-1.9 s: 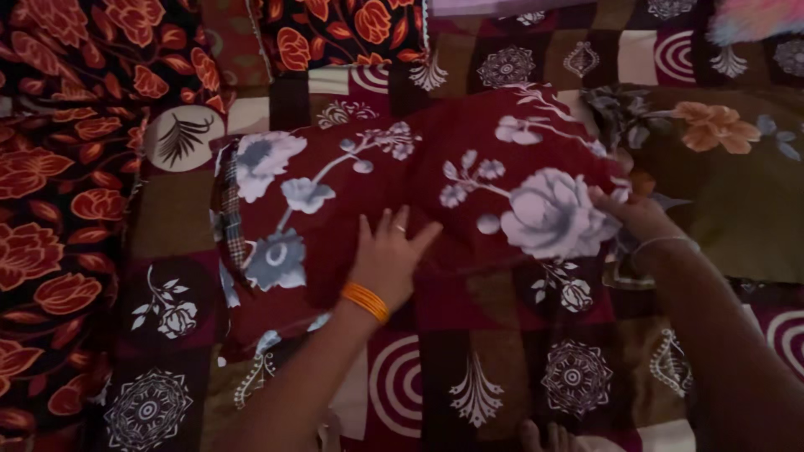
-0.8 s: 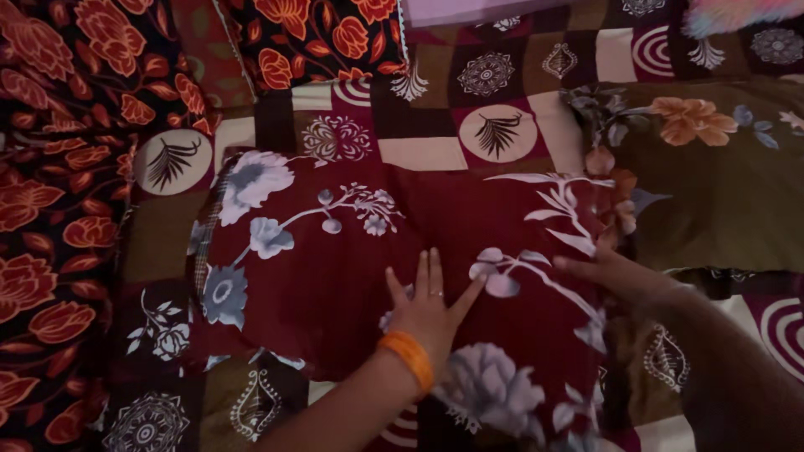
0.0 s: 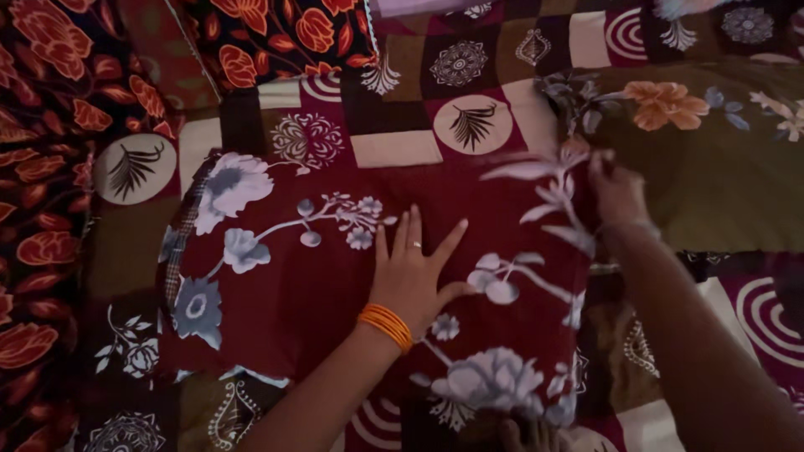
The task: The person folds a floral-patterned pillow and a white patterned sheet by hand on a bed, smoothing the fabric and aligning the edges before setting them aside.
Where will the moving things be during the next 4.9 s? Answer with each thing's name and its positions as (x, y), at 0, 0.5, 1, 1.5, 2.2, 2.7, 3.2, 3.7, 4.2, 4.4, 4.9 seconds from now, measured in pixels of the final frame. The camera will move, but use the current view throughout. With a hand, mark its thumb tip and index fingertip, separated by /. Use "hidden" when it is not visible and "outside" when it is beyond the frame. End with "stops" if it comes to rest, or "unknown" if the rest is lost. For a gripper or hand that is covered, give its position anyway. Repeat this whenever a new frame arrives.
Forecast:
maroon pillow with white flowers: (383, 274) (362, 281) (373, 271) (391, 247) (432, 263) (431, 262) (428, 265) (425, 269) (444, 260) (440, 258) (436, 254)
left hand: (476, 288)/(466, 220) (306, 228)/(272, 189) (307, 224)/(275, 188) (324, 227)/(307, 185) (370, 259)/(355, 211) (221, 281)/(204, 254) (225, 318)/(239, 289) (232, 257)/(224, 235) (255, 286)/(250, 288) (258, 255)/(242, 251) (240, 210)/(235, 190)
right hand: (591, 163)/(589, 164) (471, 266)/(470, 223) (544, 235)/(586, 215) (588, 148)/(595, 141) (457, 253)/(461, 198) (353, 315)/(332, 259) (299, 371)/(268, 356) (280, 365)/(263, 344) (265, 392)/(278, 347) (257, 403)/(274, 368) (277, 297)/(266, 248)

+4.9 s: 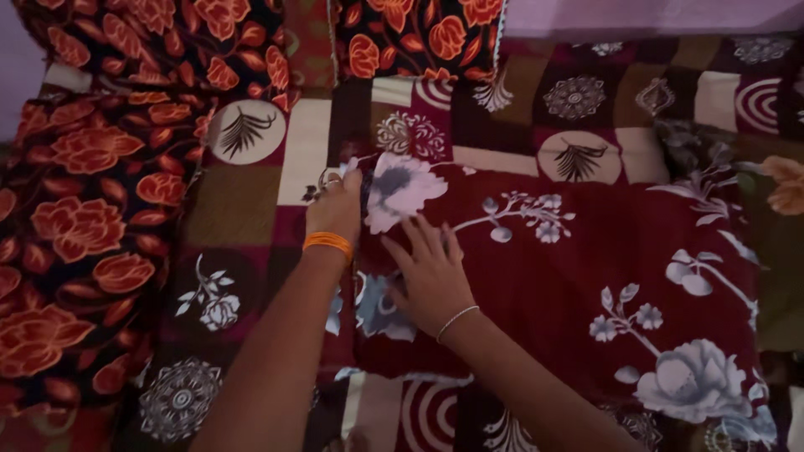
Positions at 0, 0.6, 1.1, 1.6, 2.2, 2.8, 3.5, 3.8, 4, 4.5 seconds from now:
maroon pillow with white flowers: (546, 282) (552, 290) (551, 289) (546, 308) (590, 299) (612, 213) (592, 212) (616, 197) (670, 163) (595, 162)
left hand: (352, 196)/(352, 176) (372, 171)/(376, 148) (403, 234)/(398, 197) (470, 410)/(503, 338) (413, 301)/(433, 245) (465, 184)/(472, 165) (464, 231)/(472, 143) (466, 203)/(502, 147) (502, 167)/(552, 105) (464, 193)/(468, 129)
right hand: (389, 287)/(388, 237) (388, 301)/(391, 251) (401, 320)/(399, 278) (602, 434)/(597, 372) (720, 356)/(708, 314) outside (706, 265)/(755, 169) outside/(788, 163) outside (703, 203)/(729, 133)

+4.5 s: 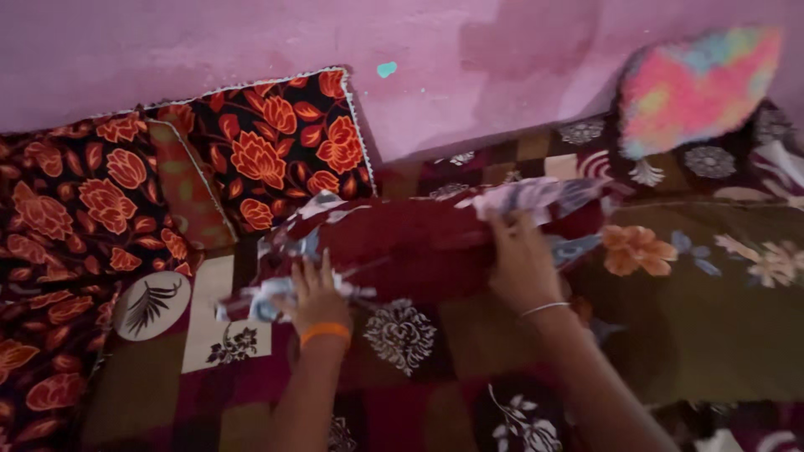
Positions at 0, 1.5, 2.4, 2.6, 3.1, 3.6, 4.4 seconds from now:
maroon pillow with white flowers: (421, 251) (425, 222) (423, 199) (438, 154) (469, 109) stops
olive pillow cover with orange flowers: (716, 301) (716, 301) (716, 301) (716, 301) (716, 301) (716, 301) (737, 306)
left hand: (338, 302)/(325, 251) (351, 239)/(342, 221) (351, 213)/(334, 198) (376, 159)/(362, 135) (436, 117)/(422, 69) (424, 143)/(409, 107) (538, 284)/(512, 284)
right hand: (503, 261)/(490, 210) (491, 279)/(507, 208) (521, 179)/(511, 164) (576, 134)/(561, 116) (514, 75)/(535, 20) (519, 175)/(541, 133) (563, 270)/(554, 227)

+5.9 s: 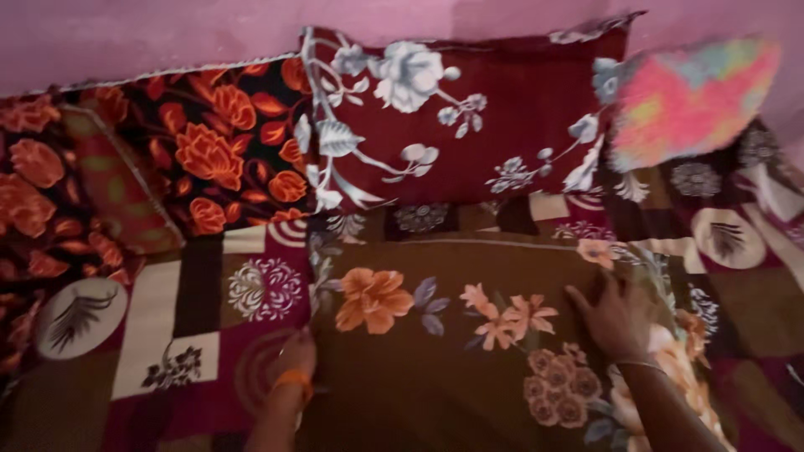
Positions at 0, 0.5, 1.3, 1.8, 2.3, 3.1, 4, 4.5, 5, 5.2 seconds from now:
olive pillow cover with orange flowers: (496, 352) (500, 349) (366, 368) (372, 356) (363, 381) (357, 366) (368, 386) (354, 389) (366, 378) (372, 372)
left hand: (306, 327)/(304, 334) (353, 282)/(325, 290) (184, 349)/(167, 371) (189, 352)/(168, 334) outside/(363, 376) (313, 438)/(355, 370) outside/(388, 393) (379, 439)/(360, 378) (345, 365)/(330, 329) (351, 367)/(330, 323)
right hand: (568, 290)/(606, 266) (640, 321)/(649, 291) (504, 299)/(480, 282) (508, 271)/(533, 257) (385, 403)/(378, 361) (439, 431)/(409, 418) (406, 413)/(403, 390) (404, 394)/(409, 374) (501, 301)/(528, 306) (513, 312)/(539, 333)

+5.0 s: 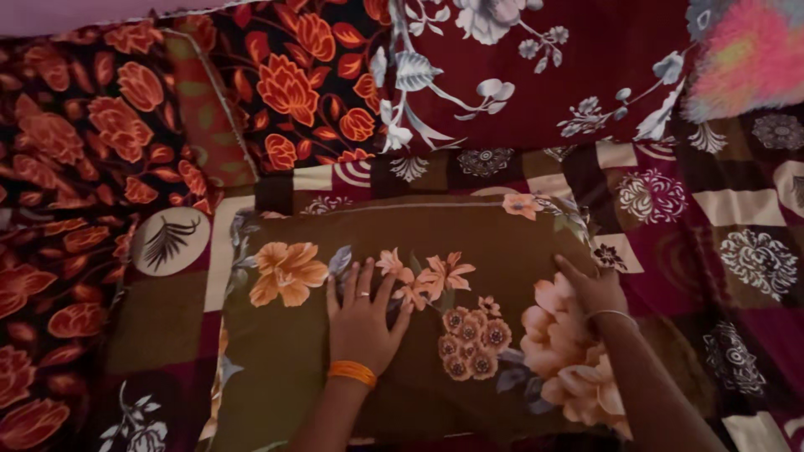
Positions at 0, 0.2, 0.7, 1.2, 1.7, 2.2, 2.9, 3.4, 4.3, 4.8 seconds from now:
olive pillow cover with orange flowers: (415, 326) (420, 323) (452, 260) (536, 208) (467, 261) (481, 259) (467, 249) (468, 246) (474, 227) (472, 224)
white patterned inner pillow: hidden hidden hidden hidden hidden (451, 421) (435, 416) (420, 397) (441, 398) (450, 400)
left hand: (405, 304)/(390, 269) (413, 305)/(395, 260) (432, 357)/(463, 290) (512, 278)/(517, 222) (368, 335)/(359, 314) (380, 394)/(379, 374) (372, 413)/(365, 399) (456, 395)/(463, 371) (474, 426)/(482, 420) (354, 360)/(320, 341)
right hand: (557, 261)/(581, 271) (566, 275)/(590, 300) (637, 185)/(679, 145) (482, 358)/(431, 314) (446, 411)/(430, 363) outside outside outside (563, 360)/(564, 340) (524, 348)/(552, 356)

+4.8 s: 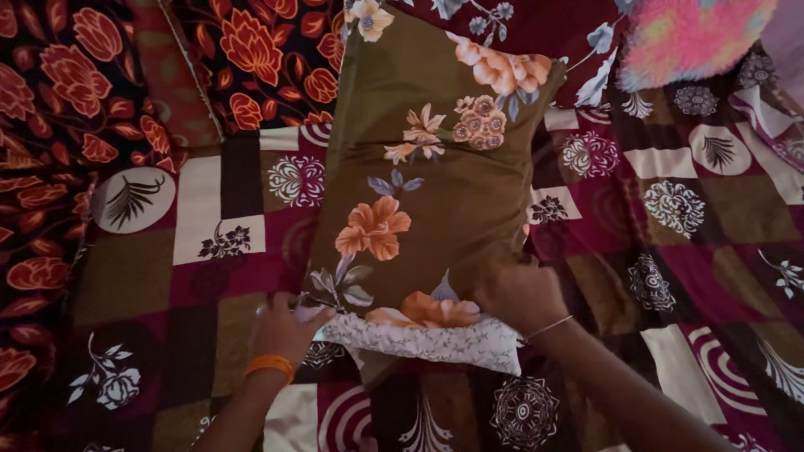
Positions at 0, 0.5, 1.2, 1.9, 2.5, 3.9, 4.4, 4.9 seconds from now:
olive pillow cover with orange flowers: (433, 182) (431, 150) (428, 170) (426, 207) (430, 202) (443, 231) (442, 221) (441, 208)
white patterned inner pillow: (421, 342) (432, 313) (428, 318) (455, 371) (457, 389) (419, 395) (433, 379) (456, 389)
left hand: (330, 316)/(296, 302) (348, 336)/(319, 299) (314, 271)/(312, 269) (328, 255)/(330, 254) (472, 306)/(480, 282) (549, 443)/(555, 432) (572, 444)/(567, 441) (445, 304)/(457, 291)
right hand: (483, 287)/(507, 293) (454, 227)/(471, 218) (354, 326)/(347, 290) (390, 449)/(382, 437) (474, 316)/(479, 298) (557, 374)/(544, 362) (543, 270)/(542, 261) (481, 291)/(480, 267)

